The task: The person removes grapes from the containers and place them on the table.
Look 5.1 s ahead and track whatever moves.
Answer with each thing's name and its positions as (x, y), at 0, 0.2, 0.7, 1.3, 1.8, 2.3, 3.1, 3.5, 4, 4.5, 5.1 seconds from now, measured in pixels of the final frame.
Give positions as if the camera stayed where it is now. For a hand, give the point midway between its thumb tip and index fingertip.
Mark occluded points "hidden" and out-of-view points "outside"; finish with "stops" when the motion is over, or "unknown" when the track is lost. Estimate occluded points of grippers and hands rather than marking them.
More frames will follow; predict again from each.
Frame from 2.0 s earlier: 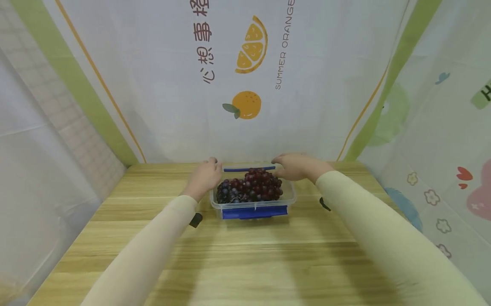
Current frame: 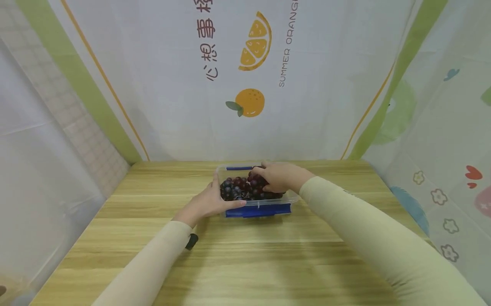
round red grape bunch: (260, 180) (260, 180) (260, 180) (261, 180) (261, 180) (263, 177) (271, 173) (279, 169) (290, 157) (307, 147) (316, 156)
right hand: (253, 182) (254, 183) (257, 183) (262, 183) (260, 184) (263, 176) (272, 165) (277, 159) (291, 147) (310, 136) (318, 147)

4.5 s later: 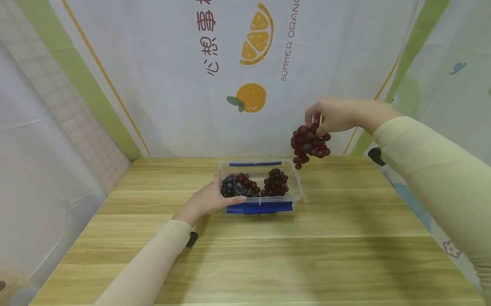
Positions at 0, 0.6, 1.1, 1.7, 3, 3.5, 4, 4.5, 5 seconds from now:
round red grape bunch: (309, 144) (319, 153) (314, 167) (311, 167) stops
right hand: (312, 133) (320, 143) (315, 160) (318, 166) (283, 167) (252, 185) (246, 196) (245, 189) (245, 182)

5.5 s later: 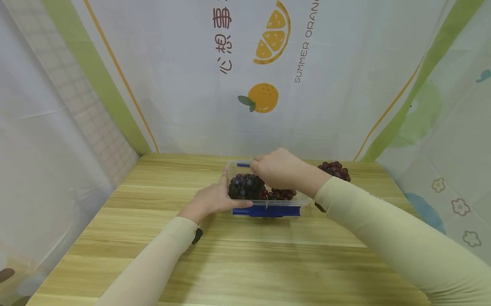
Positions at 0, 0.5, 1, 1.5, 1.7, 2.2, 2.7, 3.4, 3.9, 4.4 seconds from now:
dark blue-black grape bunch: (247, 187) (250, 181) (252, 182) (254, 189) (254, 191) (255, 188) (258, 177) (281, 156) (305, 144) (337, 137)
right hand: (255, 175) (258, 164) (259, 164) (253, 174) (249, 181) (255, 184) (256, 169) (279, 141) (305, 126) (336, 120)

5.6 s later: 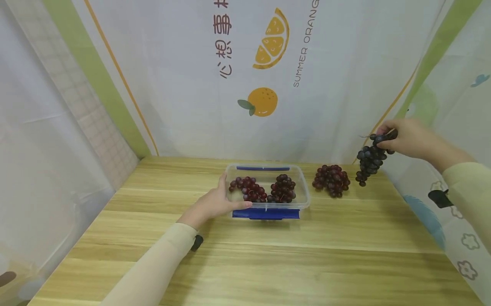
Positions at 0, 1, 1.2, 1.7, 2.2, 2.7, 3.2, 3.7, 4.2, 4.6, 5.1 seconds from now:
dark blue-black grape bunch: (372, 156) (370, 169) (373, 169) (371, 177) (372, 180) (369, 189) (371, 190) (367, 187) stops
right hand: (374, 141) (373, 154) (376, 157) (374, 169) (376, 176) (369, 181) (369, 177) (349, 154) (306, 148) (283, 167) (276, 183)

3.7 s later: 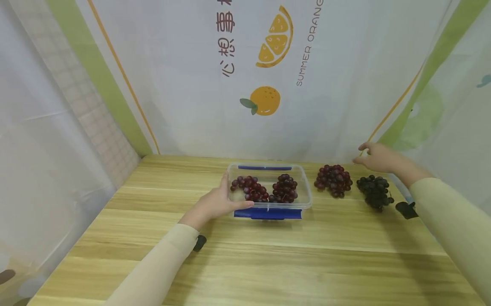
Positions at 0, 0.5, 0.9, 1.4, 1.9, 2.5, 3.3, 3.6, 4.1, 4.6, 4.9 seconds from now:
elongated red grape bunch: (285, 189) (285, 189) (285, 189) (285, 189) (282, 192) (281, 192) (279, 188) (279, 181) (284, 169) (304, 164) (315, 170)
right hand: (352, 154) (309, 148) (286, 167) (278, 183) (280, 193) (275, 192) (277, 180) (277, 171) (283, 156) (303, 149) (316, 155)

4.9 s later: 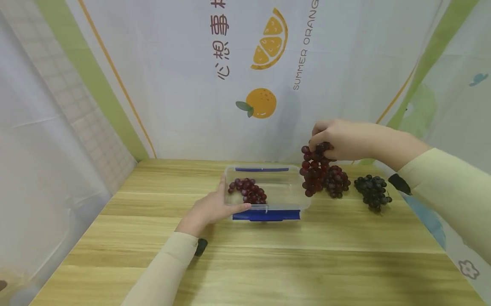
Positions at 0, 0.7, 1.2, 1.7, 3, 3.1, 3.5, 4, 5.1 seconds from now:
elongated red grape bunch: (315, 168) (340, 181) (344, 191) (340, 200) (338, 218) (338, 219) (334, 225) stops
right hand: (315, 153) (342, 167) (346, 178) (341, 188) (338, 205) (338, 206) (336, 213) (335, 218) (335, 220)

